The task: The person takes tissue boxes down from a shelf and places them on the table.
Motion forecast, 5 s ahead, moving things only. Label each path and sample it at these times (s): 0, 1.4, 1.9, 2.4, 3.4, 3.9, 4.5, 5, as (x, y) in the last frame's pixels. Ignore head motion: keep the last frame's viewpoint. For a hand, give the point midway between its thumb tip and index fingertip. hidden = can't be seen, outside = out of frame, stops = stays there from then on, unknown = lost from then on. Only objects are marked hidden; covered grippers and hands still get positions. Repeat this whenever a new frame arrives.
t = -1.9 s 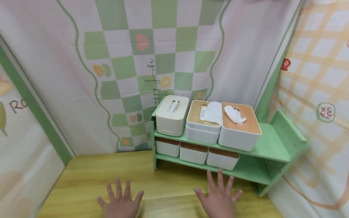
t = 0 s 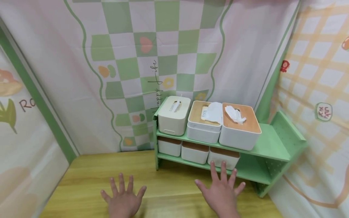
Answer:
left hand: (145, 182) (146, 181) (148, 173) (147, 146) (157, 113) (164, 113) stops

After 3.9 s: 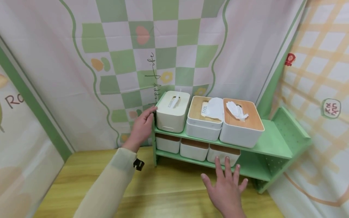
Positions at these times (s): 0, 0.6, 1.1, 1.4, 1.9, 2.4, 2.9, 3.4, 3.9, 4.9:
right hand: (218, 165) (222, 163) (247, 153) (277, 143) (317, 133) (306, 132) (308, 127) stops

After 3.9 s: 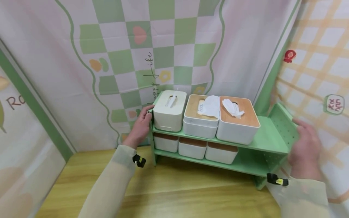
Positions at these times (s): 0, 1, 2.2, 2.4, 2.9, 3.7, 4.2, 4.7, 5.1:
green two-tier shelf: (219, 145) (218, 144) (218, 144) (215, 144) (215, 144) (215, 143) (212, 142) stops

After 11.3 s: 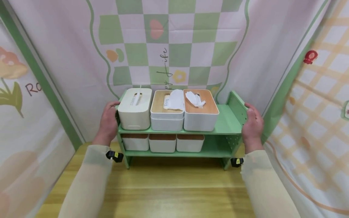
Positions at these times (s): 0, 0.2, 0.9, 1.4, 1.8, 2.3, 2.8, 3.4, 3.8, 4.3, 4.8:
white tissue box with orange wooden lid: (201, 110) (201, 110) (201, 110) (201, 110) (206, 110) (209, 110) (216, 111) (220, 113) (220, 113) (220, 114) (222, 117)
right hand: (257, 105) (257, 104) (220, 110) (203, 115) (210, 115) (211, 116) (218, 117) (234, 112) (249, 113) (243, 115) (249, 120)

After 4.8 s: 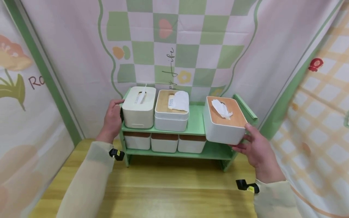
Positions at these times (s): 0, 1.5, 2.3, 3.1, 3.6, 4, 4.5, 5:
white tissue box with orange wooden lid: (225, 119) (228, 123) (232, 131) (246, 158) (248, 171) (254, 175) (260, 179) (258, 189)
right hand: (253, 123) (247, 122) (253, 133) (267, 158) (269, 173) (275, 177) (282, 184) (280, 192)

